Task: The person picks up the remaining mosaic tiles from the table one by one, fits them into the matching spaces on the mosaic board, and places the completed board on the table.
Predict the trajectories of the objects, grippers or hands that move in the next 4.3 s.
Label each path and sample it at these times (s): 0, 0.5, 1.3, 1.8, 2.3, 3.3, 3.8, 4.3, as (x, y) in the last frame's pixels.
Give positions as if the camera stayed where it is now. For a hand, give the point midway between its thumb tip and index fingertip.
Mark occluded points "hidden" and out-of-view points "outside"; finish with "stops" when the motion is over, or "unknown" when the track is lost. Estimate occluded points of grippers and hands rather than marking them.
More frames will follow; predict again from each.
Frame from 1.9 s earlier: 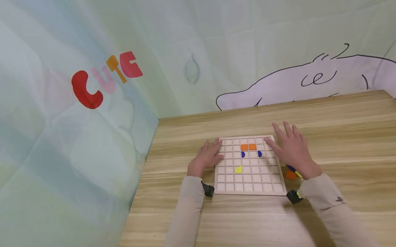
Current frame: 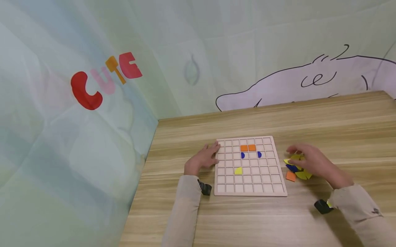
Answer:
yellow quarter-circle tile: (287, 161) (287, 161) (288, 161) (287, 161) (283, 157) (270, 159) (263, 162) (254, 167)
right hand: (279, 156) (280, 161) (280, 163) (280, 163) (275, 159) (264, 161) (256, 164) (248, 168)

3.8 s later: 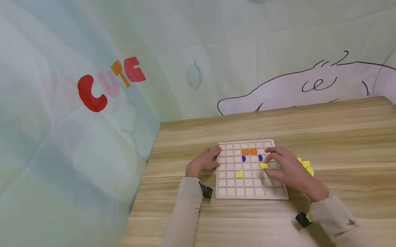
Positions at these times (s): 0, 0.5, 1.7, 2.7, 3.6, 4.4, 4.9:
yellow quarter-circle tile: (264, 165) (255, 170) (240, 180) stops
right hand: (257, 167) (248, 171) (234, 180) (232, 181) (234, 179) (251, 165) (270, 158)

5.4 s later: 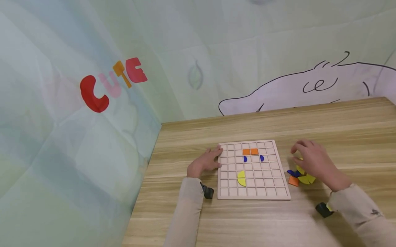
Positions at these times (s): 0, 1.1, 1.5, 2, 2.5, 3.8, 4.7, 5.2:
yellow quarter-circle tile: (300, 159) (298, 160) (298, 160) (293, 159) (283, 158) (262, 165) (250, 175) (249, 175)
right hand: (284, 157) (287, 160) (289, 161) (285, 159) (277, 159) (256, 165) (244, 173) (243, 174)

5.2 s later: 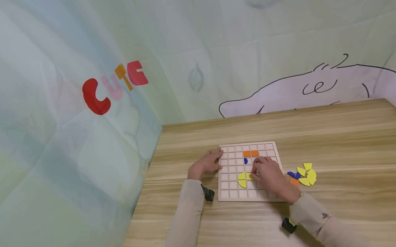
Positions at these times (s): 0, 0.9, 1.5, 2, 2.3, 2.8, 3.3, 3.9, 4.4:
yellow quarter-circle tile: (308, 166) (308, 166) (308, 166) (308, 166) (308, 166) (307, 166) (306, 165) (300, 160) (282, 163)
right hand: (243, 176) (245, 175) (264, 167) (285, 163) (298, 165) (299, 166) (298, 167) (291, 161) (276, 165)

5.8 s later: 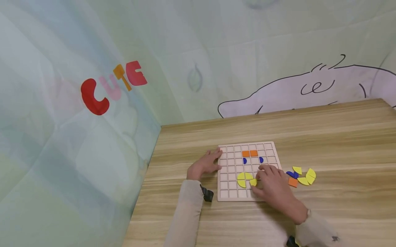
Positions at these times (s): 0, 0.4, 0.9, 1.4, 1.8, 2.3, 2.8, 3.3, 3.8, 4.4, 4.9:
blue semicircle tile: (290, 174) (290, 174) (290, 174) (290, 174) (290, 174) (290, 174) (290, 174) (287, 173) (277, 164) (259, 166) (248, 165)
right hand: (246, 184) (244, 184) (248, 185) (246, 186) (246, 186) (264, 175) (283, 172) (282, 174) (271, 165) (253, 164) (242, 165)

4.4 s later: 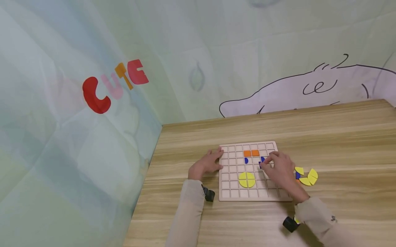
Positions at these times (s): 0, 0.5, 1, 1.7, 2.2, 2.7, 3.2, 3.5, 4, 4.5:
blue semicircle tile: (260, 165) (250, 165) (247, 167) stops
right hand: (254, 164) (244, 165) (242, 166) (242, 166) (243, 167) (243, 167) (242, 169) stops

